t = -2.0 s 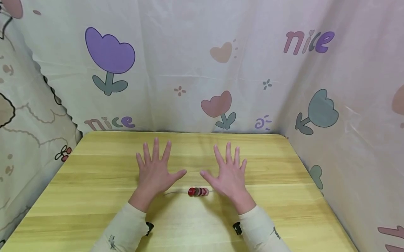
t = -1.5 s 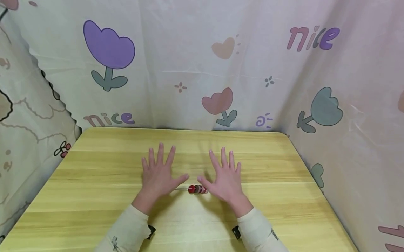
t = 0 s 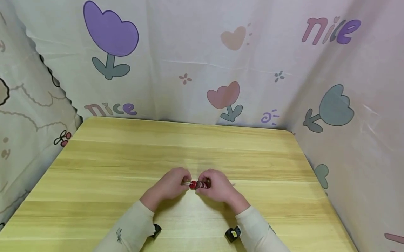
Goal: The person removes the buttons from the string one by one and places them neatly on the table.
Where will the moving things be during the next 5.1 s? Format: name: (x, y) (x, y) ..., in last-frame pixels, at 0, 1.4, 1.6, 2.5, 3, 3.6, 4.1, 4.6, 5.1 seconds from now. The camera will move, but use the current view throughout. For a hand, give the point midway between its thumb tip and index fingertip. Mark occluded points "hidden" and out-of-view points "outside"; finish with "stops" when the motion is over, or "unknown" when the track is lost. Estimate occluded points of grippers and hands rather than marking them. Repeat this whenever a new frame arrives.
red button: (193, 185) (194, 185) (196, 182) (199, 180) (194, 180) (190, 179) (185, 178) (178, 177) (172, 178)
left hand: (185, 187) (185, 186) (186, 185) (197, 185) (193, 185) (187, 184) (181, 183) (174, 183) (168, 184)

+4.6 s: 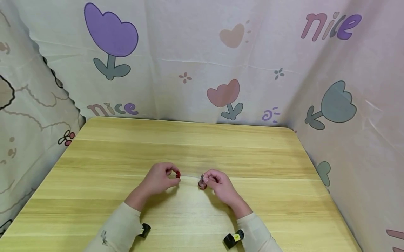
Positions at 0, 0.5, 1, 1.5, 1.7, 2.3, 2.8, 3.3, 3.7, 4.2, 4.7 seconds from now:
red button: (178, 174) (173, 176) (168, 180) (168, 180) (167, 180) hidden hidden hidden hidden hidden hidden
left hand: (175, 180) (169, 181) (163, 185) (164, 185) (164, 185) (179, 179) (190, 181) (193, 184) (188, 182) (188, 180) (195, 183)

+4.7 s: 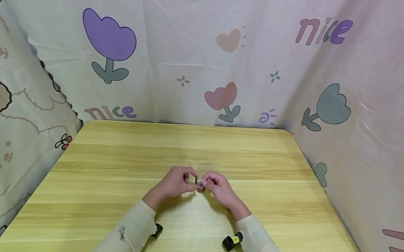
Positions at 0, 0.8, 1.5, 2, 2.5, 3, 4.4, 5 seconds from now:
dark brown button: (196, 180) (190, 180) (183, 178) (177, 177) (171, 176) (164, 177) (155, 183) (154, 183)
left hand: (193, 185) (187, 184) (180, 183) (174, 182) (167, 181) (160, 182) (150, 188) (152, 185)

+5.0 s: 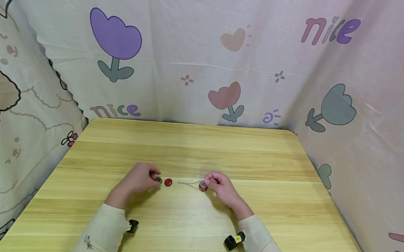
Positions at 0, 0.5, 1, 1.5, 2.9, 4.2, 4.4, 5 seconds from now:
left hand: (155, 182) (169, 180) (182, 181) (193, 183) (185, 174) (167, 168) stops

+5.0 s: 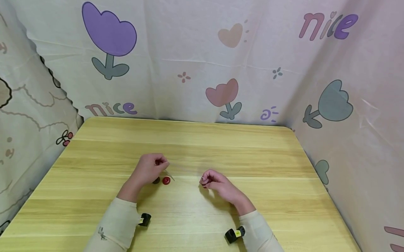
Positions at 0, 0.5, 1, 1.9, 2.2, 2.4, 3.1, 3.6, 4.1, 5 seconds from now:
left hand: (162, 166) (163, 167) (164, 168) (164, 163) (165, 163) (165, 163) (169, 167) (173, 169) (186, 179) (190, 178)
right hand: (201, 186) (202, 183) (206, 177) (203, 181) (202, 182) (200, 184) stops

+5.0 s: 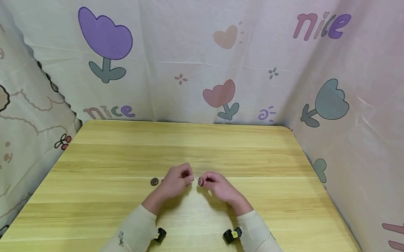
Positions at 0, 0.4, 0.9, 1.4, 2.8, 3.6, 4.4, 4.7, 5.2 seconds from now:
pale pink button: (200, 181) (200, 182) (199, 181) (195, 180) (177, 175) (167, 171) (154, 168) (152, 167) (145, 167)
left hand: (188, 180) (191, 181) (198, 185) (193, 185) (173, 179) (163, 174) (151, 170) (147, 170) (141, 170)

